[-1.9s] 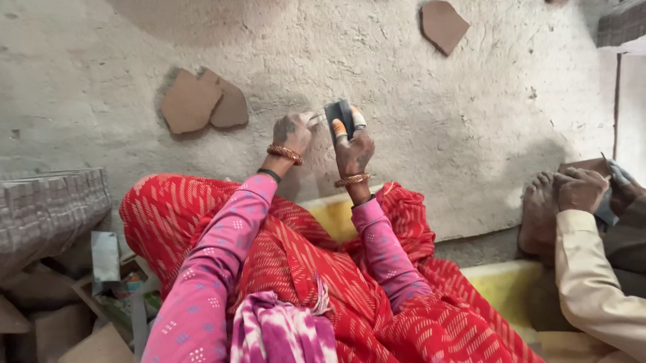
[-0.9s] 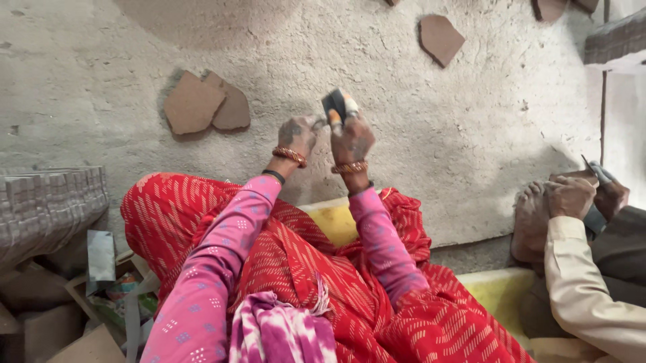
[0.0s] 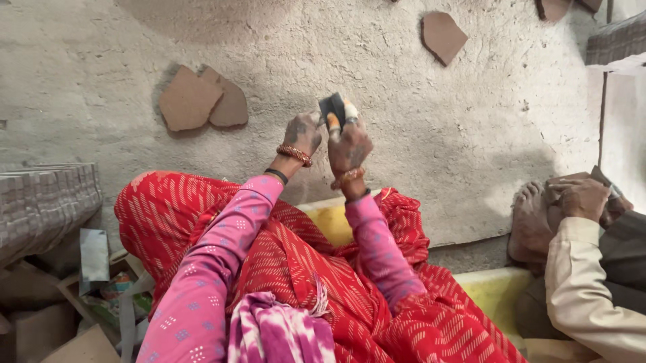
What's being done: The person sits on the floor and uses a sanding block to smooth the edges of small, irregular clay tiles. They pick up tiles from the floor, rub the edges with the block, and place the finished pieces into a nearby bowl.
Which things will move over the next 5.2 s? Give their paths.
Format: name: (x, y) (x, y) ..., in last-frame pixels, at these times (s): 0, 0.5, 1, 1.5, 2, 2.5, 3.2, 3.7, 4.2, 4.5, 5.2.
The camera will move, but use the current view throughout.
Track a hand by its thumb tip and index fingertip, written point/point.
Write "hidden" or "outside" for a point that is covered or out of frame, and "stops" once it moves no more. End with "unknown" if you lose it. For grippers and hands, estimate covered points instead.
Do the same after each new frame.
dark grey sanding block: (332, 108) (349, 97) (335, 99) (335, 103) (334, 111) (326, 110) (328, 121) (293, 119) (294, 114) (313, 109) (308, 116)
grey-brown clay tile with pale edges: (319, 121) (324, 118) (319, 123) (323, 123) (320, 116) (310, 122) (300, 134) (288, 141) (290, 133) (295, 121) (292, 126)
left hand: (318, 121)/(321, 121) (317, 121)/(320, 117) (314, 127)/(318, 123) (318, 124)/(322, 123) (316, 122)/(323, 115) (310, 122)/(315, 120) (277, 132)/(289, 121) (293, 126)/(290, 125) (293, 122)/(296, 120) (291, 123)/(296, 116) (289, 124)/(291, 119)
right hand: (334, 112)/(348, 103) (344, 104)/(358, 96) (334, 111)/(349, 99) (334, 116)/(343, 107) (335, 114)/(346, 103) (330, 118)/(344, 110) (324, 114)/(324, 106) (298, 145)/(304, 143) (303, 130)/(306, 132) (312, 134)/(314, 132) (310, 139)/(312, 135)

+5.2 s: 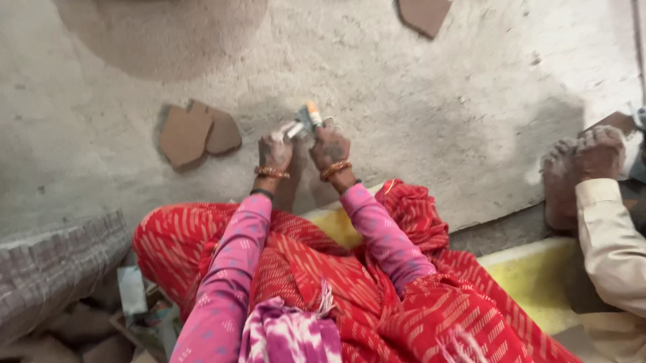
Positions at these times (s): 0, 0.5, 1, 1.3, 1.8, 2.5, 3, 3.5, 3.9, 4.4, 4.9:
dark grey sanding block: (306, 119) (307, 113) (325, 119) (331, 122) (313, 105) (334, 128) (320, 127) (323, 127) (322, 122) (335, 112) (333, 95)
grey-brown clay tile with pale edges: (294, 132) (292, 129) (269, 124) (287, 128) (301, 137) (305, 131) outside outside stops
brown shield-shaped clay tile: (185, 135) (185, 135) (185, 135) (185, 135) (185, 135) (185, 135) (185, 135) (185, 135) (183, 130) (202, 98) (302, 123)
left hand: (290, 131)/(292, 125) (289, 129)/(291, 122) (274, 139)/(267, 136) (269, 112)/(278, 112) (291, 117)/(294, 115) (297, 107)/(304, 104) outside (214, 91)/(210, 83) (215, 126)/(175, 110) (222, 97)/(197, 100) (283, 118)/(294, 119)
right hand: (312, 141)/(314, 137) (309, 136)/(313, 133) (331, 130)/(330, 120) (320, 133)/(322, 133) (316, 122)/(321, 118) (326, 129)/(331, 127) (321, 138)/(332, 137) (321, 137)/(332, 136) (322, 134)/(333, 132) (338, 122)/(345, 123) (332, 106)/(335, 105)

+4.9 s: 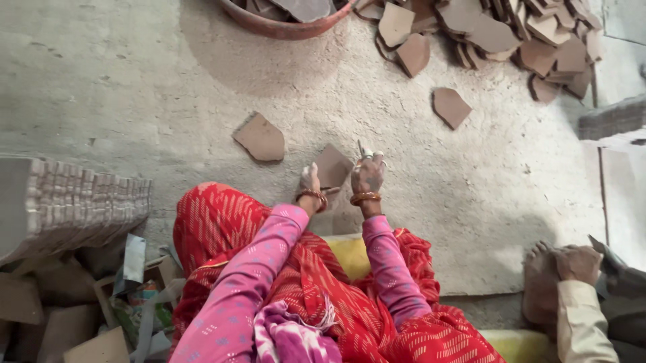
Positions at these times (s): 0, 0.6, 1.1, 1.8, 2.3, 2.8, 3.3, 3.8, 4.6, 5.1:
dark grey sanding block: (361, 153) (333, 157) (330, 157) (316, 173) (322, 178) (341, 160) stops
large red bowl of tiles: (286, 10) (286, 10) (286, 10) (286, 10) (286, 10) (286, 10) (274, 6) (251, 42) stops
grey-brown clay tile: hidden hidden hidden hidden hidden hidden hidden (257, 49) (244, 62) (249, 56)
left hand: (312, 159)/(319, 163) (311, 173)/(315, 177) (307, 177)/(312, 176) (305, 175)/(309, 174) (308, 169)/(311, 168) (286, 111)/(280, 99) (268, 52)/(265, 46) (207, 100)/(209, 101) (233, 98)/(243, 49) (236, 64)/(225, 31)
right hand: (358, 161)/(360, 161) (334, 165)/(335, 160) (328, 174)/(329, 160) (325, 181)/(324, 163) (325, 189)/(325, 178) (345, 175)/(346, 160) (344, 178)/(346, 163) (345, 178)/(348, 162) stops

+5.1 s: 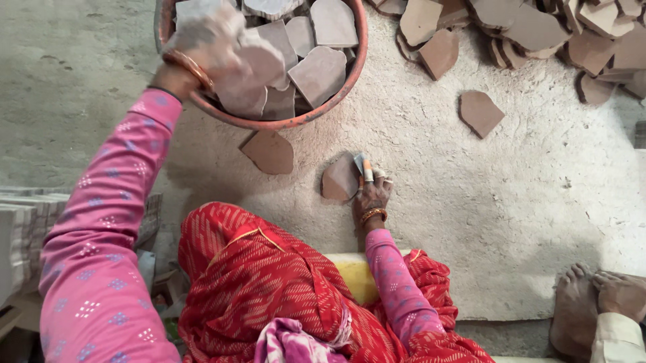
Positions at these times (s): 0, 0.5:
left hand: (245, 69)/(233, 34) (237, 10)/outside

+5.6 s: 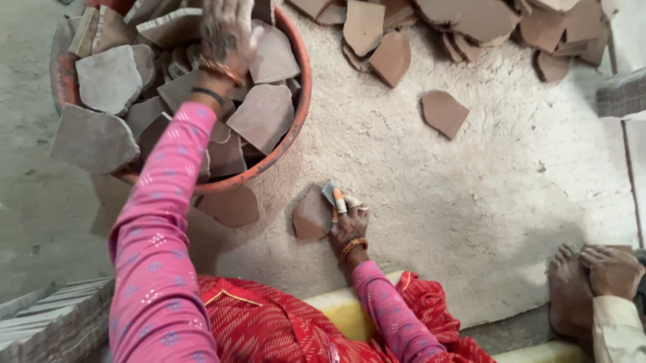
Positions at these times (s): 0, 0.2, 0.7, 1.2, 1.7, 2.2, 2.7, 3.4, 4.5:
dark grey sanding block: (331, 194) (331, 192) (328, 190) (328, 191) (328, 189) (327, 182) stops
pale grey clay tile: (274, 55) (275, 50) (271, 42) (283, 46) (275, 35) (275, 35) (275, 35) hidden hidden
grey shield-shaped clay tile: (184, 93) (184, 93) (184, 93) (184, 93) (184, 93) (184, 93) (184, 93) (226, 116) (218, 152)
right hand: (336, 217)/(338, 192) (337, 214)/(339, 189) (334, 214)/(336, 189) (335, 217)/(336, 189) (333, 214)/(335, 185) (332, 203)/(333, 183) (332, 205)/(333, 180) stops

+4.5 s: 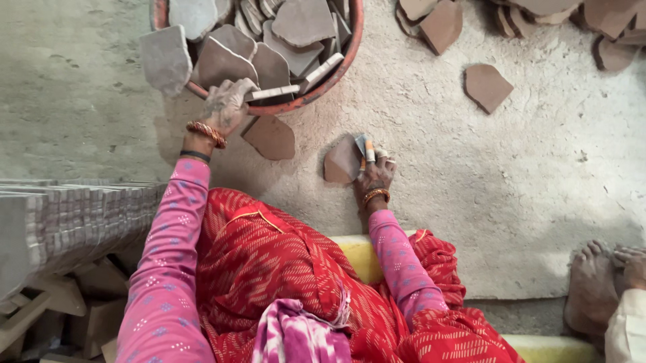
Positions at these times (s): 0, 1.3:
grey shield-shaped clay tile: (166, 58) (212, 86)
left hand: (247, 103)/(253, 89) (189, 73)/(204, 72)

